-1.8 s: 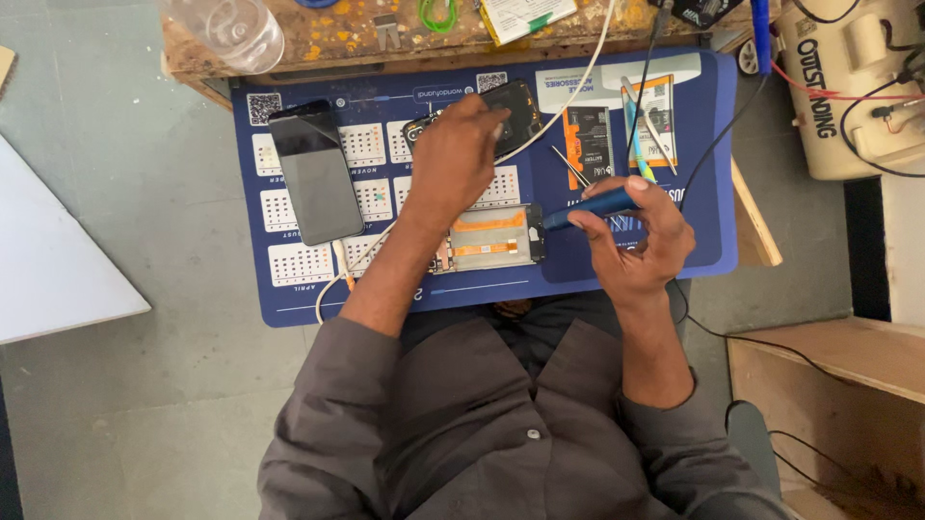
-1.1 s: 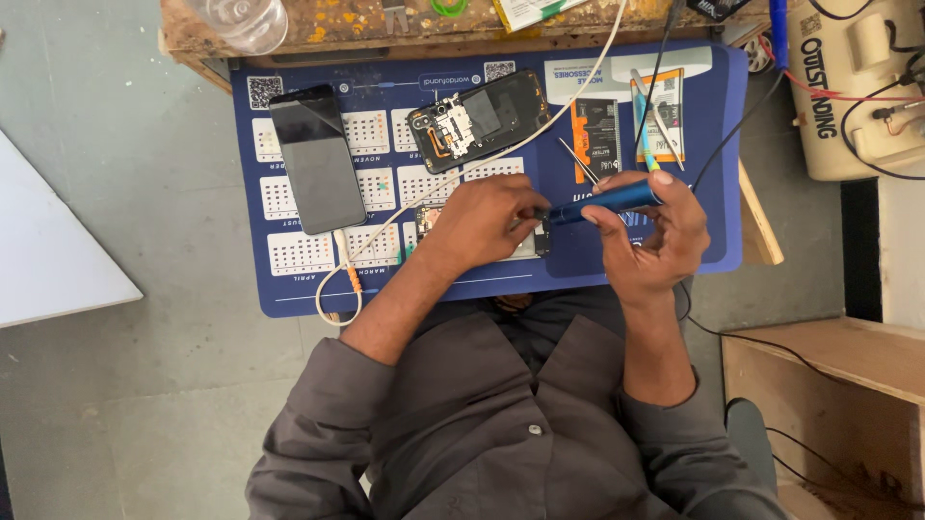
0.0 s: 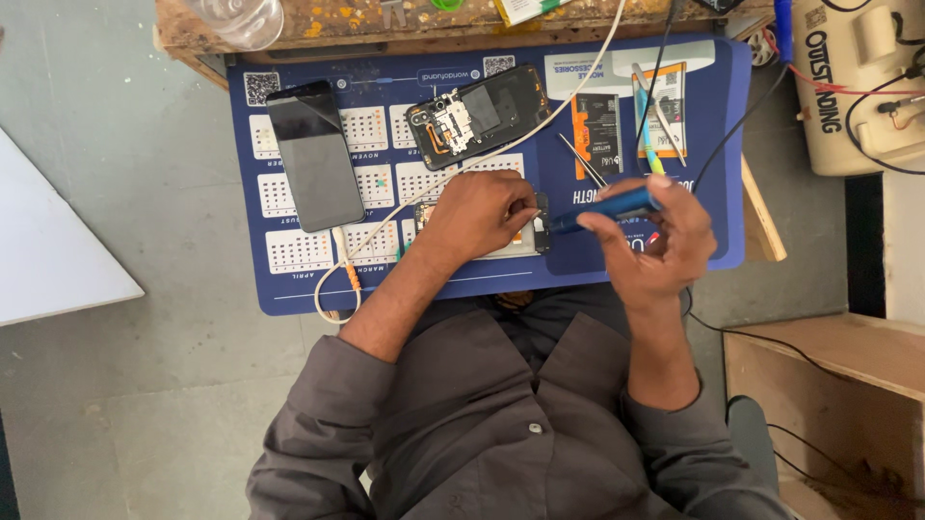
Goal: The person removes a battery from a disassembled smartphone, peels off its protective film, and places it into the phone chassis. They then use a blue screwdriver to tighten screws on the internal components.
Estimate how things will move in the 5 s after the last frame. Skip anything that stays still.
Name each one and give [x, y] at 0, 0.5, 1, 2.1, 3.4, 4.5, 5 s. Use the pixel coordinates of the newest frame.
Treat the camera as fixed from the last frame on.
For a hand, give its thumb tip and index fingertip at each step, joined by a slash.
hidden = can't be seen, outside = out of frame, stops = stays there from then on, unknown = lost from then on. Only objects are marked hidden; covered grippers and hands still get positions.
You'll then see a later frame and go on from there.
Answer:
blue electric screwdriver: [607, 208] [607, 211] [612, 207] [637, 220] [595, 232] [598, 236] [606, 227]
left hand: [532, 215]/[525, 210] [517, 127]/[518, 122] [495, 155]/[516, 135] [532, 230]/[522, 222] [521, 221]/[515, 216] [503, 140]/[513, 129] [524, 266]/[531, 247]
right hand: [581, 216]/[659, 175] [576, 213]/[643, 180] [583, 210]/[656, 176] [617, 215]/[702, 186] [565, 243]/[635, 203] [562, 252]/[620, 216] [577, 239]/[644, 200]

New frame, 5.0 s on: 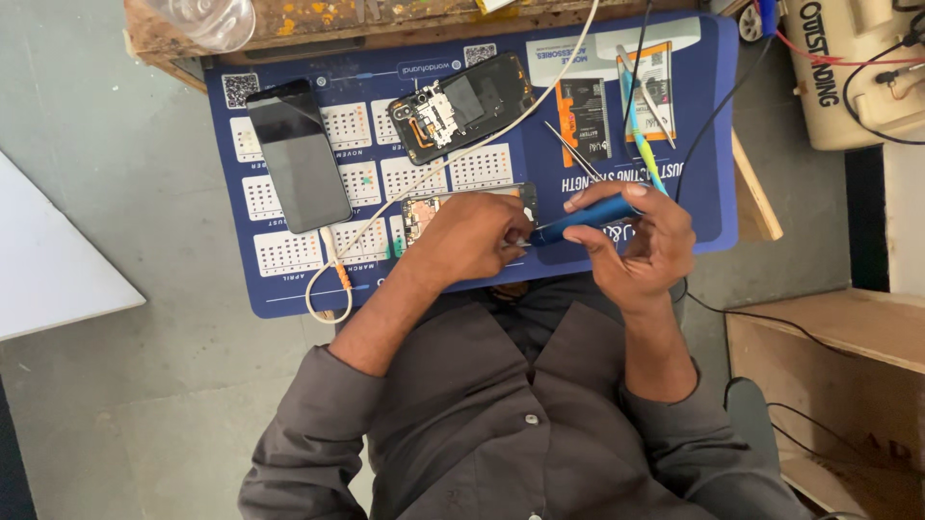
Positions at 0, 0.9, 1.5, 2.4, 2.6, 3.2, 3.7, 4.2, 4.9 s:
blue electric screwdriver: [587, 218] [612, 216] [576, 138] [616, 164] stops
small black speaker module: [530, 209] [530, 209] [530, 209] [539, 210] [538, 214] [580, 193] [596, 200] [554, 215] [552, 207]
left hand: [515, 258]/[522, 238] [495, 114]/[492, 112] [508, 255]/[497, 176] [505, 254]/[503, 214] [506, 241]/[505, 207] [512, 256]/[488, 202] [511, 256]/[491, 195] [512, 258]/[496, 200] [513, 257]/[500, 201]
right hand: [564, 230]/[628, 188] [594, 194]/[638, 124] [568, 169]/[545, 130] [522, 201]/[532, 178] [525, 202]/[534, 181] [561, 177]/[558, 161] [581, 207]/[582, 197] [531, 205]/[529, 189] [525, 196]/[530, 194]

